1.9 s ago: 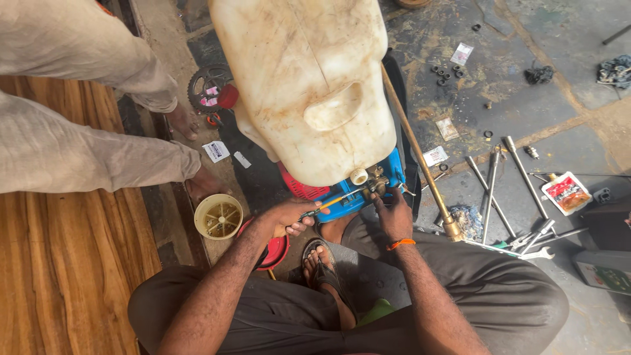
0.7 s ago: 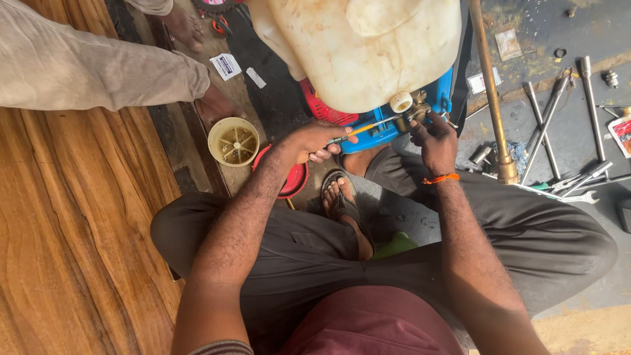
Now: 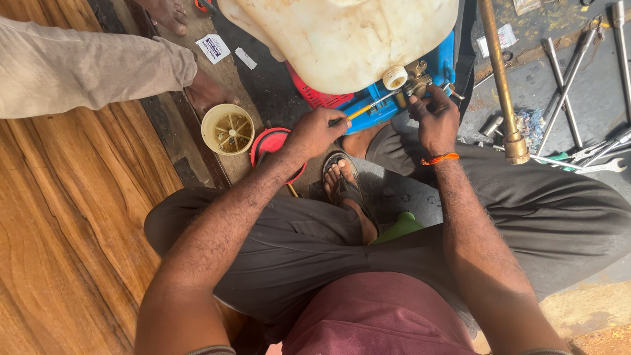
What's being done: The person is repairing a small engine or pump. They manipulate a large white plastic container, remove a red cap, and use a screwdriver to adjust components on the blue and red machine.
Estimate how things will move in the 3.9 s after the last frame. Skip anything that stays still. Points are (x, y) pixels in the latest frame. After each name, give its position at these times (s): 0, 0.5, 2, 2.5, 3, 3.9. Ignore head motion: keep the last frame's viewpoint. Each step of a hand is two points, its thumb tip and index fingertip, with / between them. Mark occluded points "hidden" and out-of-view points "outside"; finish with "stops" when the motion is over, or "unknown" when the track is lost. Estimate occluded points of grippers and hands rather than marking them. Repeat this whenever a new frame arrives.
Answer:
yellow and green screwdriver: (359, 112) (354, 114) (420, 146) (615, 149) (626, 157) outside
sprayer with white tank and blue base: (350, 41) (350, 41) (350, 41) (350, 41) outside outside
left hand: (349, 123)/(347, 119) (343, 127)/(336, 125) (378, 57)/(361, 44) (409, 102)/(395, 104) unknown
right hand: (411, 99)/(421, 87) (409, 101)/(417, 93) (416, 160)/(414, 160) (608, 157)/(614, 149) outside unknown

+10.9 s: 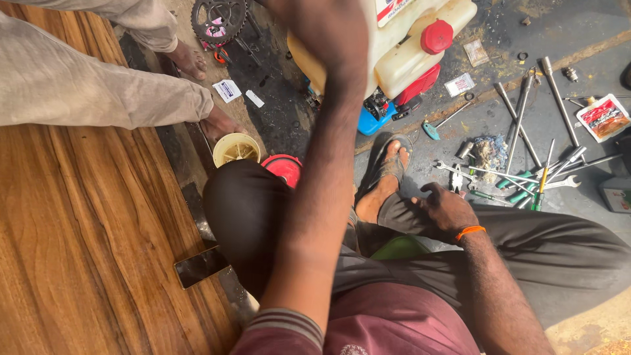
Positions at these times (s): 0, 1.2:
left hand: (301, 24)/outside (368, 94)/(364, 105)

